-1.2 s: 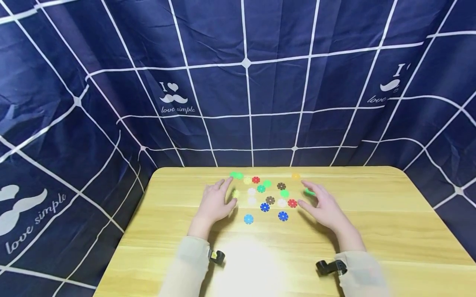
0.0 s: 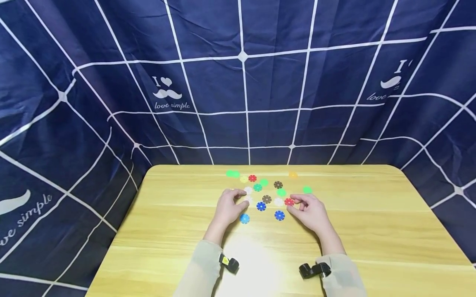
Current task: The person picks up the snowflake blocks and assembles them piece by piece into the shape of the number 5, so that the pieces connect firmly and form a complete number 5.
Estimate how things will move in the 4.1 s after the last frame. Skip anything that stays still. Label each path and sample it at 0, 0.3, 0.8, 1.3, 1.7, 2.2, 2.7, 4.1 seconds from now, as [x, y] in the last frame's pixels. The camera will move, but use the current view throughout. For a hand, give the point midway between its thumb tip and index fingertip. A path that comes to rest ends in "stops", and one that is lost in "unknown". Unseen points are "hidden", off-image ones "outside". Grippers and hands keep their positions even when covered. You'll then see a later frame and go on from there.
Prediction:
white snowflake block: [249, 200] [249, 200] [247, 201] [246, 200] [246, 199] [247, 192] [255, 192] [264, 201]
red snowflake block: [289, 201] [290, 201] [288, 203] [287, 204] [288, 206] [289, 193] [279, 194] [271, 201]
left hand: [254, 199] [255, 201] [253, 204] [251, 202] [252, 202] [253, 194] [262, 194] [271, 204]
right hand: [298, 202] [297, 203] [297, 206] [296, 206] [295, 209] [297, 194] [289, 196] [279, 203]

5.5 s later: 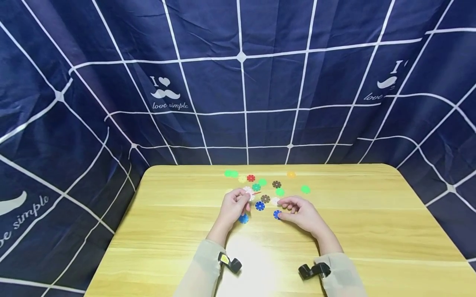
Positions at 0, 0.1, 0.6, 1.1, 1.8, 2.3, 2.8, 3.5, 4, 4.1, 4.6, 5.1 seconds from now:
white snowflake block: [250, 195] [250, 195] [252, 198] [252, 197] [253, 198] [255, 199] stops
red snowflake block: [257, 193] [257, 193] [259, 195] [259, 196] [259, 197] [262, 198] stops
dark blue snowflake block: [277, 214] [278, 214] [278, 213] [278, 215] [279, 200] [274, 200] [273, 200] [272, 200] [271, 200] [271, 200] [271, 199] [276, 198]
right hand: [286, 211] [285, 211] [286, 214] [286, 217] [287, 201] [283, 200] [282, 199] [281, 200] [280, 201] [280, 201] [281, 200] [284, 197]

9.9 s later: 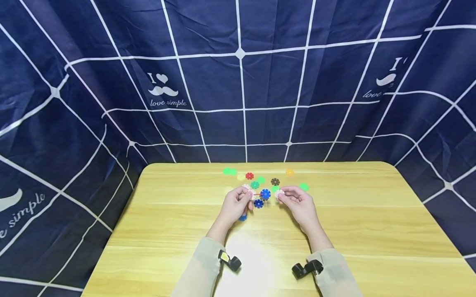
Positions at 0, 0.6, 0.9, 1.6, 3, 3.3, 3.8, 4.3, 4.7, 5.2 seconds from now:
green snowflake block: [304, 187] [304, 187] [304, 187] [304, 187] [304, 187] [304, 187] [303, 188] [303, 193] [302, 191] [289, 190]
right hand: [288, 194] [284, 198] [283, 198] [283, 199] [299, 188] [314, 185] [311, 189] [310, 193] [310, 190] [298, 189]

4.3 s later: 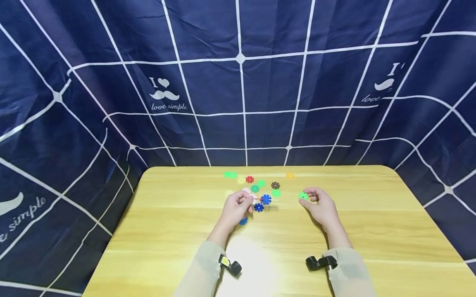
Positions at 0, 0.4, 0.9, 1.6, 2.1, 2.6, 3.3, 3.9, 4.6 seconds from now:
green snowflake block: [303, 196] [303, 195] [289, 194] [281, 196] stops
right hand: [310, 196] [310, 194] [299, 193] [292, 195] stops

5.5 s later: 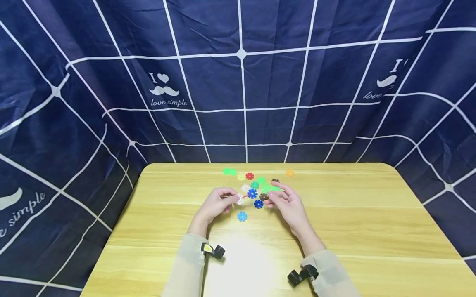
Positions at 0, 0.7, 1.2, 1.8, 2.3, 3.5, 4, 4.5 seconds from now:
white snowflake block: [239, 199] [235, 191] [237, 192] [241, 192] [249, 195] [256, 197] stops
red snowflake block: [245, 196] [240, 186] [243, 188] [245, 186] [253, 190] [258, 190] stops
dark blue snowflake block: [252, 193] [246, 182] [248, 184] [249, 180] [257, 184] [260, 184] stops
white snowflake block: [260, 191] [251, 177] [254, 180] [253, 175] [260, 179] [263, 179] stops
green snowflake block: [267, 189] [256, 173] [258, 176] [257, 171] [264, 175] [265, 175] stops
light blue snowflake block: [242, 216] [242, 216] [241, 223] [251, 221] [265, 199] stops
left hand: [246, 200] [241, 193] [243, 194] [246, 194] [255, 198] [262, 198] stops
right hand: [278, 191] [250, 220] [248, 227] [259, 222] [274, 201] [271, 202] stops

